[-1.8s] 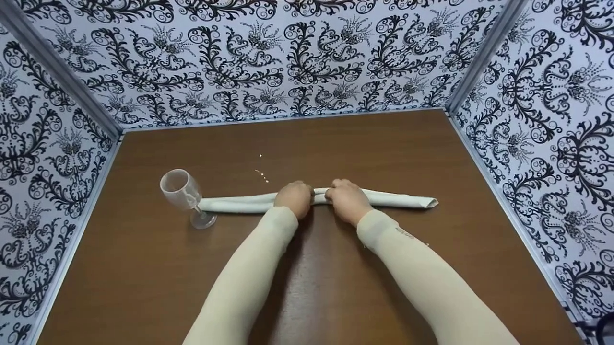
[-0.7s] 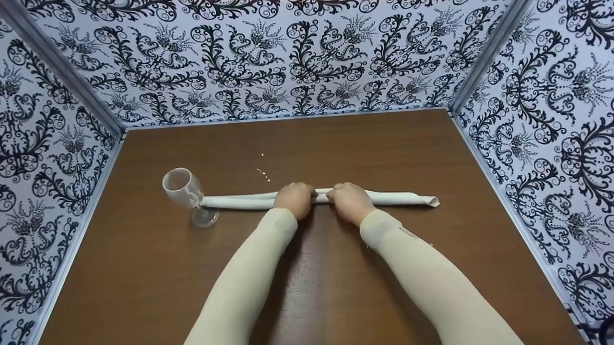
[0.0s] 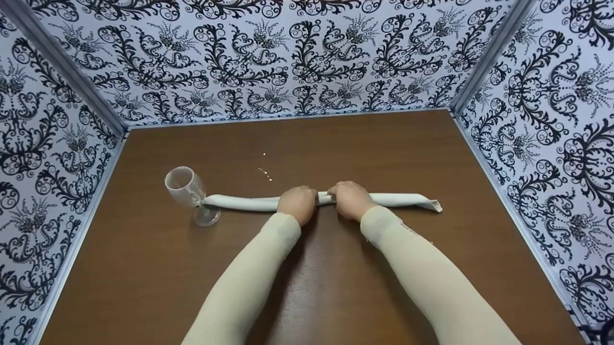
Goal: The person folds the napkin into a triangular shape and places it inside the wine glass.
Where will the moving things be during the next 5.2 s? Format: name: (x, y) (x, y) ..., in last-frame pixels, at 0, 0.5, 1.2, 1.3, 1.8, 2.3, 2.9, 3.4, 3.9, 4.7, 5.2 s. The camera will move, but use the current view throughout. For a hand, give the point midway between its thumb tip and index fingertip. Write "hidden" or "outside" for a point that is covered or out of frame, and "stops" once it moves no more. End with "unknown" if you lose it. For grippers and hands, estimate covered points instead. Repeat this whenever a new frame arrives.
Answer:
left hand: (314, 205) (313, 203) (317, 202) (317, 202) (316, 199) (313, 205) (310, 201) (313, 201) (312, 201) (311, 199) (297, 204)
right hand: (336, 202) (335, 203) (334, 203) (333, 203) (333, 201) (333, 201) (332, 202) (334, 201) (340, 200) (340, 200) (349, 202)

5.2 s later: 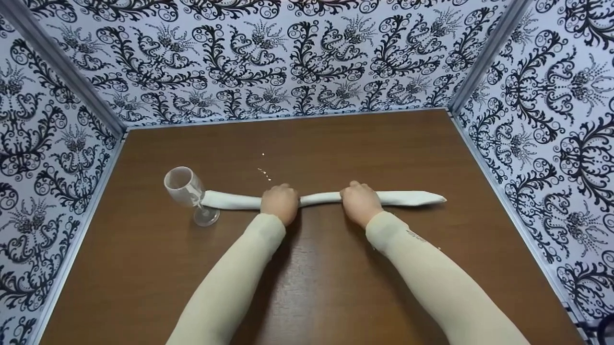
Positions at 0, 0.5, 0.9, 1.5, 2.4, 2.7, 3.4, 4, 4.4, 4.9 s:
white cloth napkin: (320, 198) (322, 199) (320, 199) (321, 201) (322, 202) (322, 203) (320, 204) (320, 207) (321, 209) (326, 211)
left hand: (296, 204) (288, 208) (290, 206) (291, 202) (292, 202) (294, 199) (294, 196) (297, 195) (300, 195) (308, 198)

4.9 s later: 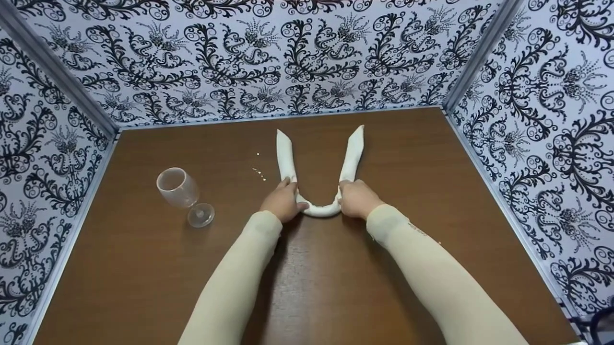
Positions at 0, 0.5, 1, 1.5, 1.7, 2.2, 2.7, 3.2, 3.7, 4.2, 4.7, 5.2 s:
white cloth napkin: (321, 211) (323, 212) (324, 213) (322, 213) (322, 213) (325, 210) (326, 176) stops
left hand: (304, 197) (308, 198) (311, 197) (307, 199) (309, 199) (317, 198) (319, 194) (320, 193) (294, 193) (280, 193) (251, 205) (212, 177)
right hand: (342, 199) (340, 197) (337, 195) (335, 193) (335, 193) (330, 192) stops

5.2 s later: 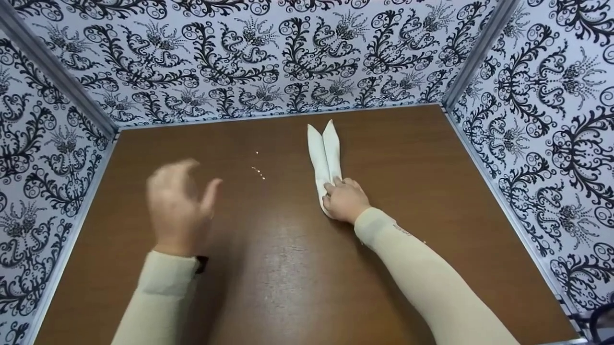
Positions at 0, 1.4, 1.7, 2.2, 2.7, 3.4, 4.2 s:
clear wine glass: hidden hidden (189, 189) (209, 177) (239, 165) (283, 158) (297, 160)

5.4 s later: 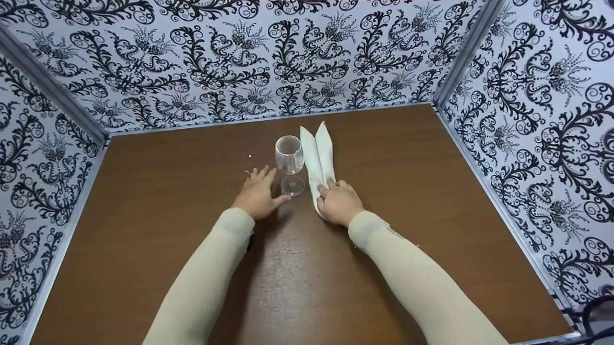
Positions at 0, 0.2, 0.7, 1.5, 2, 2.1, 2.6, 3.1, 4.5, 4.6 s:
white cloth napkin: (320, 172) (320, 171) (320, 172) (320, 172) (320, 171) (320, 171) (320, 169) (321, 169) (331, 171) (334, 171)
left hand: (284, 185) (286, 194) (286, 204) unknown
right hand: (320, 194) (320, 194) (320, 194) (320, 194) (318, 193) (317, 193) (317, 189) (316, 182) (327, 184) (328, 183)

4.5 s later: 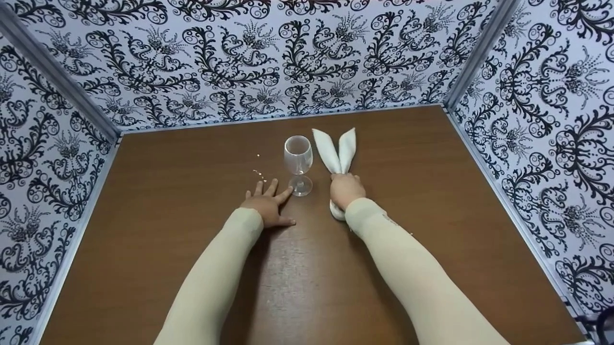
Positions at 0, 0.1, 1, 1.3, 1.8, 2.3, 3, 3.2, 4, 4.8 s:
white cloth napkin: (339, 172) (342, 172) (348, 170) (349, 169) (349, 166) (350, 164) (352, 159) (352, 157) (357, 146) (358, 123)
right hand: (335, 185) (336, 183) (339, 179) (338, 179) (340, 172) (335, 171) (341, 166) (344, 162) (354, 146) (357, 122)

